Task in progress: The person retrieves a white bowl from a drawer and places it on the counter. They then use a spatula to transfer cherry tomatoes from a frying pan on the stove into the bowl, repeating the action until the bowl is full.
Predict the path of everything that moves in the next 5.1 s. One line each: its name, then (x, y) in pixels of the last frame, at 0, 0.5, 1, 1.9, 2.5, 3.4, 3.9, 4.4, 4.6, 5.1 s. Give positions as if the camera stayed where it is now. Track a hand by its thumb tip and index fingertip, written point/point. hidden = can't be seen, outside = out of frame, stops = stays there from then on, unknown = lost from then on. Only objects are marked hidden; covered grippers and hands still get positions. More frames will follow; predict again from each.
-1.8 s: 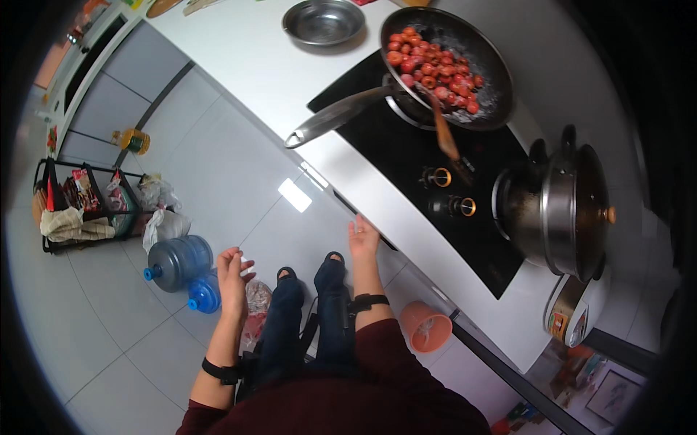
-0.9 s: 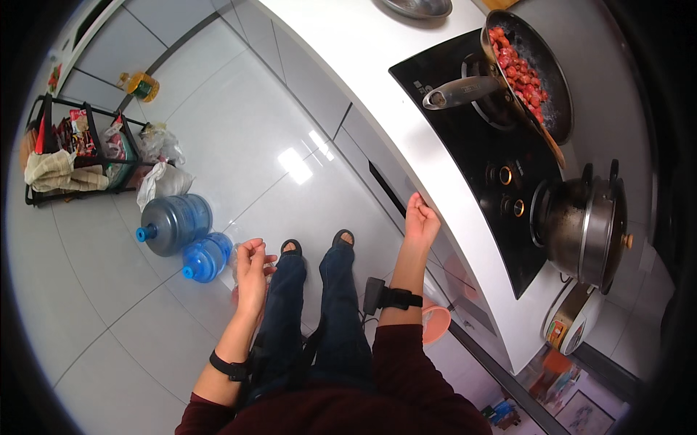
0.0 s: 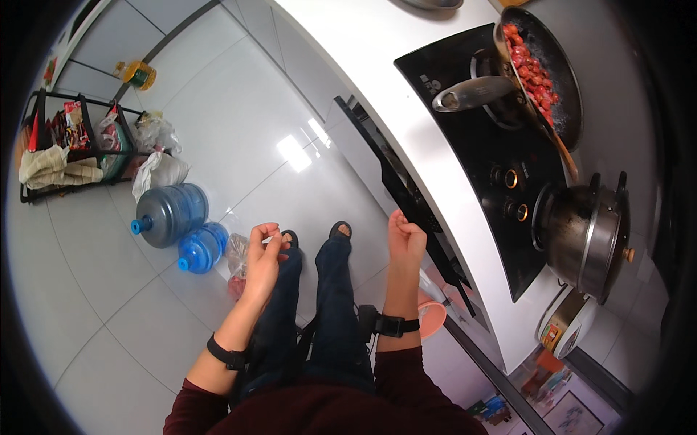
white bowl: hidden hidden hidden hidden (367, 153) (337, 189) (291, 227) (226, 190) (181, 174) (111, 105)
deep grey dish drawer: hidden (375, 207) (389, 189) (360, 193) (340, 206) stops
grey drawer with black handle: (401, 198) (390, 167) stops
left hand: (277, 233)/(277, 227) (277, 245)/(276, 239) (288, 252)/(285, 244) (281, 246)/(278, 240) (286, 258)/(283, 253) (282, 243)/(280, 234) (270, 253)/(251, 211) (201, 223)/(205, 188) (156, 209)/(166, 177) (83, 140)/(104, 118)
right hand: (401, 225)/(408, 209) (392, 215)/(396, 209) (395, 193)/(400, 185) (358, 226)/(356, 223) (371, 168)/(368, 175) (342, 204)/(342, 200) (316, 240)/(316, 239) (293, 232)/(296, 243) (285, 238)/(287, 247) (226, 154)/(226, 169)

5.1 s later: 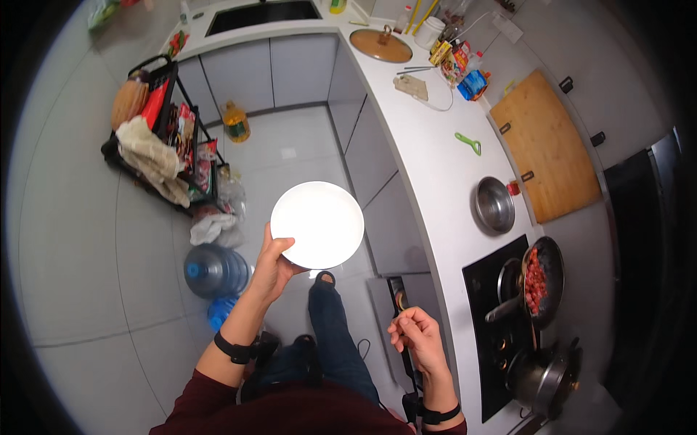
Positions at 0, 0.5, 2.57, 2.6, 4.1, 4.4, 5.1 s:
white bowl: (317, 225) (299, 94) (375, 66) (380, 71) (439, 203) (440, 212) (467, 214)
left hand: (290, 237)/(290, 218) (281, 94)/(277, 97) (364, 46)/(369, 56) (371, 52)/(377, 62) (439, 188)/(437, 191) (432, 203)/(434, 200) (471, 261)/(472, 254)
right hand: (403, 316)/(399, 322) (387, 176)/(384, 181) (346, 76)/(342, 77) (347, 82)/(343, 82) (531, 315)/(532, 319) (525, 334)/(541, 331) (532, 326)/(532, 322)

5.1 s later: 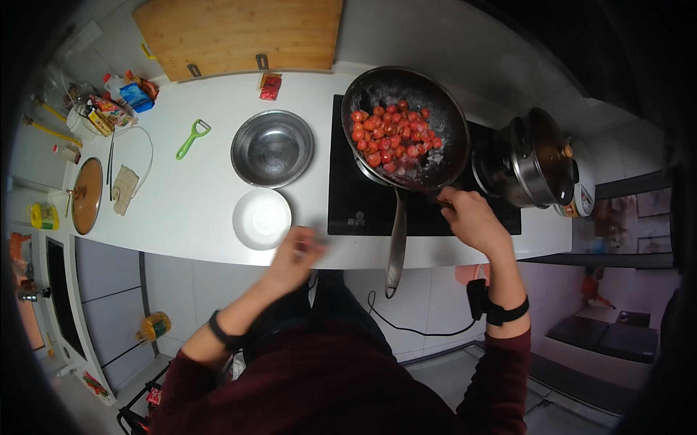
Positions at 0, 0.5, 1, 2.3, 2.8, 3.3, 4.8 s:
white bowl: (262, 219) (262, 219) (262, 219) (262, 219) (265, 217) (279, 211) (296, 193)
wooden spatula: (433, 196) (416, 161) (472, 164) (424, 137) (454, 149) (457, 179) (426, 172)
left hand: (318, 249)/(313, 237) (399, 239)/(388, 240) (400, 230)/(390, 223) (232, 228)/(216, 217) (253, 246)/(245, 224) (267, 241)/(260, 221) (292, 226)/(283, 207)
right hand: (449, 209)/(446, 202) (432, 193)/(431, 180) (489, 174)/(487, 177) (438, 153)/(432, 152) (469, 166)/(463, 165) (474, 181)/(470, 183) (445, 182)/(438, 176)

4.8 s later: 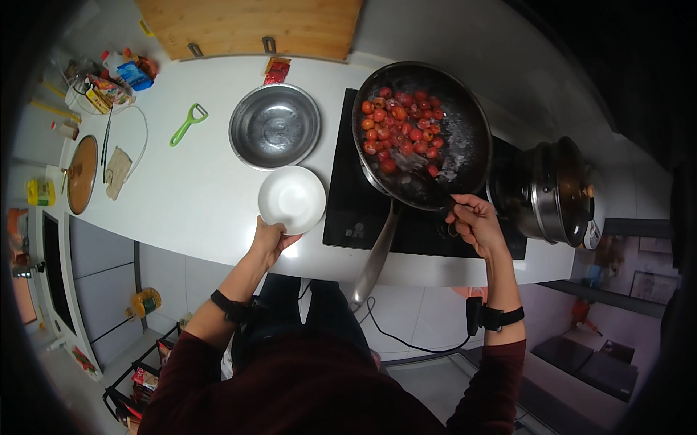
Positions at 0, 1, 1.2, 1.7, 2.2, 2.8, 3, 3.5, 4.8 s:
white bowl: (292, 200) (294, 198) (293, 198) (313, 168) (312, 136) (327, 127) (330, 122) (333, 124) (318, 137)
wooden spatula: (438, 191) (433, 178) (433, 176) (426, 173) (421, 173) (425, 169) (432, 163) (449, 155) (424, 161)
cherry tomato: hidden hidden hidden hidden (378, 121) (383, 108) (405, 102) (343, 138) (329, 135)
left hand: (286, 230)/(279, 206) (287, 227)/(280, 212) (290, 226)/(280, 208) (294, 198)/(283, 180) (291, 158)/(279, 149) (303, 143)/(291, 136) (309, 139)/(294, 132) (311, 142)/(295, 135) (292, 157)/(281, 153)
right hand: (457, 205)/(450, 197) (449, 198)/(444, 190) (447, 195)/(441, 186) (442, 192)/(437, 182) (438, 191)/(431, 179) (443, 201)/(438, 186) (454, 200)/(448, 182) (469, 202)/(467, 180) (440, 179)/(433, 170)

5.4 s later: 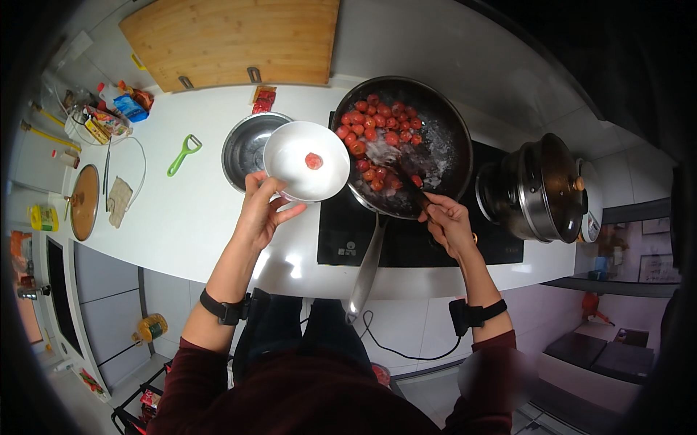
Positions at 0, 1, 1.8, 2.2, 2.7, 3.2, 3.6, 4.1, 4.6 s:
white bowl: (307, 161) (317, 162) (280, 225) (279, 223) (273, 227) stops
wooden spatula: (407, 182) (447, 183) (426, 201) (433, 211) (440, 223) stops
cherry tomato: (314, 161) (321, 176) (291, 229) stops
cherry tomato: hidden (325, 162) (288, 219) stops
left hand: (285, 181)/(274, 176) (293, 183)/(284, 176) (263, 244)/(261, 231) (260, 236)/(261, 232) (244, 292)/(257, 300) (141, 355)/(148, 348) (157, 400)/(159, 394) outside (168, 383)/(175, 376)
right hand: (430, 206)/(422, 194) (467, 221)/(466, 203) (458, 219)/(449, 210) (478, 221)/(463, 210) (399, 295)/(395, 293) (238, 388)/(249, 388) outside (241, 358)/(244, 369) (348, 321)/(344, 329)

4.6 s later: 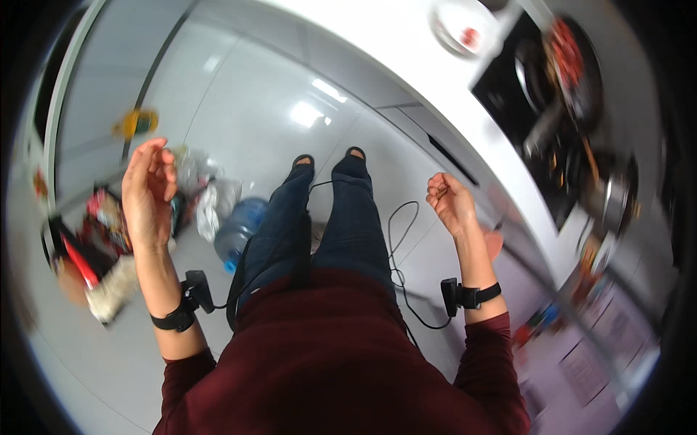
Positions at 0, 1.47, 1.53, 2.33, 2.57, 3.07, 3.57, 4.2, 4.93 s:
wooden spatula: (585, 144) (585, 144) (585, 144) (585, 144) (585, 144) (585, 144) (585, 144) (585, 144) (584, 129)
left hand: (144, 146)/(161, 139) (447, 17)/(431, 9) (451, 22)/(434, 13) (493, 103)/(488, 95) (481, 119)/(476, 112) (430, 169)/(423, 157) (432, 161)/(426, 156) (408, 25)/(409, 32) (554, 124)/(533, 105)
right hand: (444, 173)/(436, 179) (492, 289)/(492, 286) (494, 287)/(494, 285) (540, 242)/(538, 239) (542, 219)/(539, 217) (537, 173)/(533, 171) (521, 153)/(515, 149) (515, 114)/(511, 106) (591, 178)/(584, 169)

